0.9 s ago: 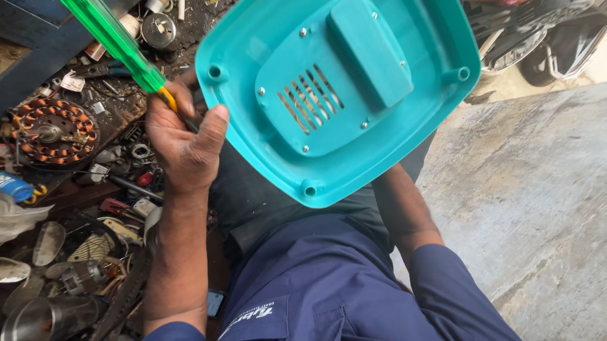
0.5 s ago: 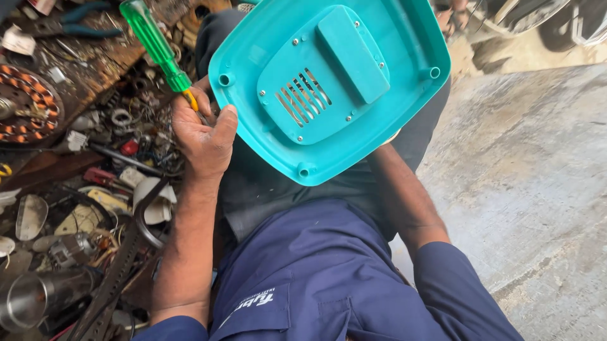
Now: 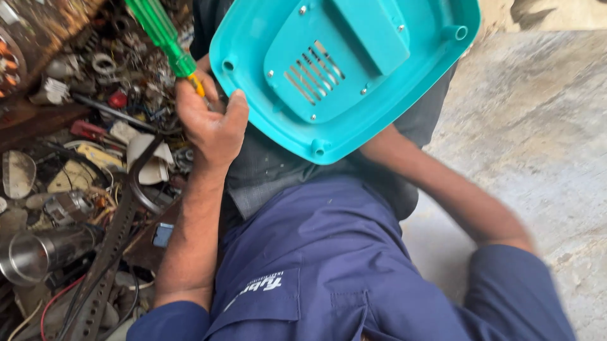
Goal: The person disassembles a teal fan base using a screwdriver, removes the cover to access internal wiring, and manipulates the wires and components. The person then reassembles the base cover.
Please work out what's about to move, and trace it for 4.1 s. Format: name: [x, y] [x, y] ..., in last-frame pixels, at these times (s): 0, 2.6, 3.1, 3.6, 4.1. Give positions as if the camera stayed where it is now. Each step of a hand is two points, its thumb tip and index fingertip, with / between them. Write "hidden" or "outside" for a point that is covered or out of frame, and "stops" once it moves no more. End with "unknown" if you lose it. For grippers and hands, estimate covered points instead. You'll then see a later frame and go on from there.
teal and white table fan: [337, 57] [357, 98] stops
green-handled screwdriver: [175, 55] hidden [393, 94] [412, 92] [375, 98]
left hand: [239, 96]/[217, 77] [341, 85]/[364, 79] [369, 93]/[370, 85] [381, 89]/[382, 78] [365, 105]/[378, 79]

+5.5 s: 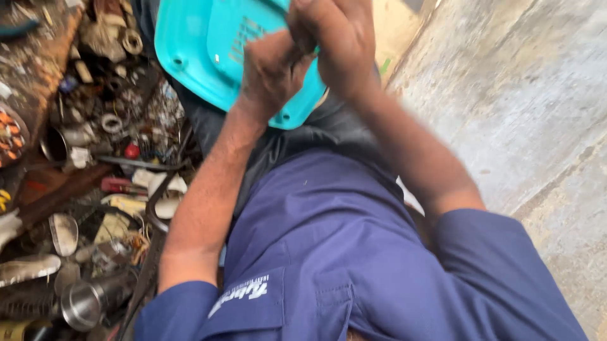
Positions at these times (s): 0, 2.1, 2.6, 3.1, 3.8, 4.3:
green-handled screwdriver: [303, 49] hidden hidden outside outside outside
left hand: [319, 49]/[315, 44] outside/[196, 14] unknown

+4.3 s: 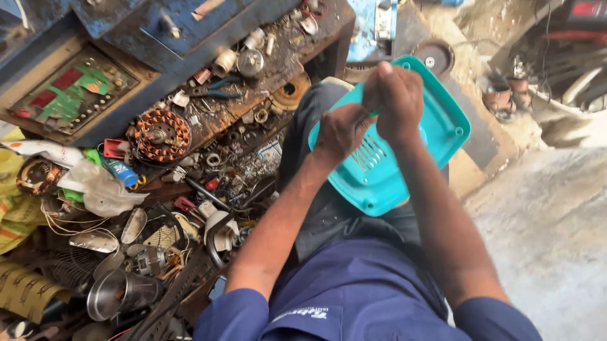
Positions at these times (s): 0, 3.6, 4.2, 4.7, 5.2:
teal and white table fan: [377, 152] [377, 152] [377, 152] [383, 143] [393, 131]
green-handled screwdriver: [373, 112] hidden hidden [445, 127] [415, 172]
left hand: [374, 118]/[365, 115] [364, 108]/[361, 108] [354, 107]/[357, 103] [353, 118]/[355, 120] [352, 141]/[362, 132]

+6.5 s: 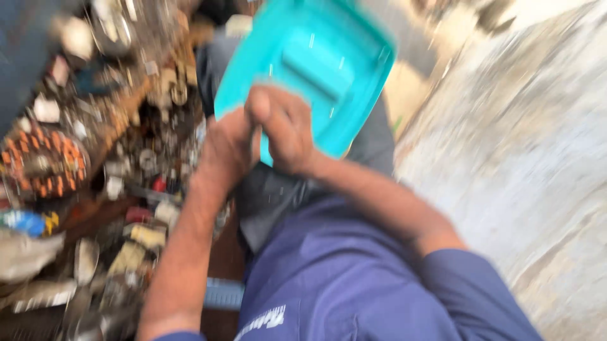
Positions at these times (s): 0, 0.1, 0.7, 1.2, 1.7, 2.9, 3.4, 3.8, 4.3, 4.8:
green-handled screwdriver: hidden hidden hidden hidden hidden hidden [257, 109] [265, 118] [248, 121] [297, 103]
left hand: [253, 130]/[257, 116] [255, 130]/[256, 112] [263, 113]/[263, 100] [268, 112]/[263, 98] [270, 123]/[268, 108] [259, 112]/[255, 119] [264, 112]/[257, 117] [267, 114]/[260, 120] [263, 117]/[262, 113] [295, 122]/[292, 115]
right hand: [256, 100]/[258, 117] [236, 119]/[252, 132] [242, 100]/[251, 120] [264, 73]/[258, 102] [272, 114]/[269, 135] [243, 107]/[249, 127] [241, 100]/[253, 130] [251, 102]/[263, 129] [242, 101]/[245, 120] unknown

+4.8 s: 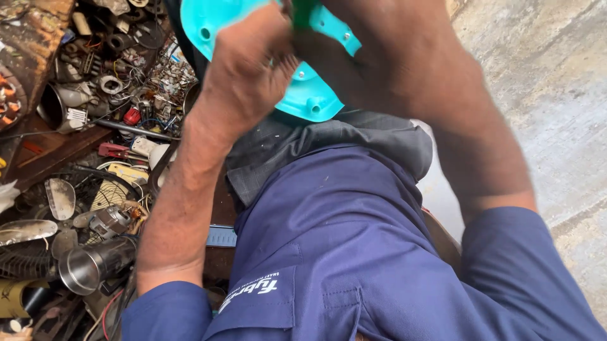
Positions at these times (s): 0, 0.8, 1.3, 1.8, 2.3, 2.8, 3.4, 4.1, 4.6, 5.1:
teal and white table fan: [303, 62] [303, 62] [303, 62] [303, 62] [303, 62] [303, 62] [303, 62] [360, 32] [352, 46] [358, 47]
green-handled screwdriver: [302, 17] [304, 65] hidden hidden hidden hidden [367, 68] outside outside outside
left hand: [297, 47]/[294, 36] [291, 75]/[297, 63] [304, 88]/[308, 79] [282, 71]/[291, 65] [290, 82]/[295, 77] [303, 82]/[310, 72] [313, 72]/[314, 66] outside outside outside

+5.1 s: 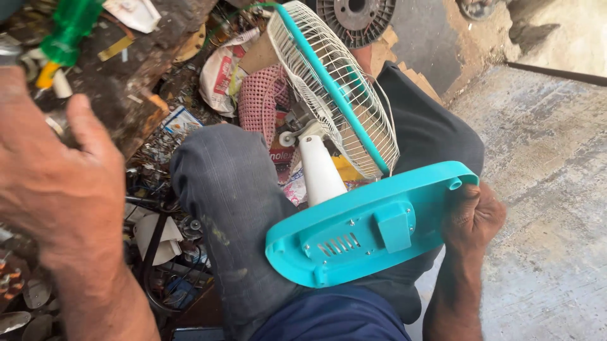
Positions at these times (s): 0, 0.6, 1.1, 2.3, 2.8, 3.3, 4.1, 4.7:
teal and white table fan: [365, 227] [364, 259] [366, 249] [362, 229] [364, 234] [396, 205] [379, 201] [387, 201]
dark round ribbed motor cover: [355, 9] [355, 9] [355, 9] hidden [442, 41] [431, 44] hidden hidden
left hand: [67, 126]/[32, 105] [283, 278]/[277, 279] [289, 236]/[280, 217] [307, 246]/[308, 225] [307, 243]/[303, 229] [349, 225]/[339, 209] [202, 193]/[202, 197] [281, 101]/[278, 105]
right hand: [472, 186]/[450, 198] [437, 174]/[424, 186] [436, 182]/[421, 192] unknown

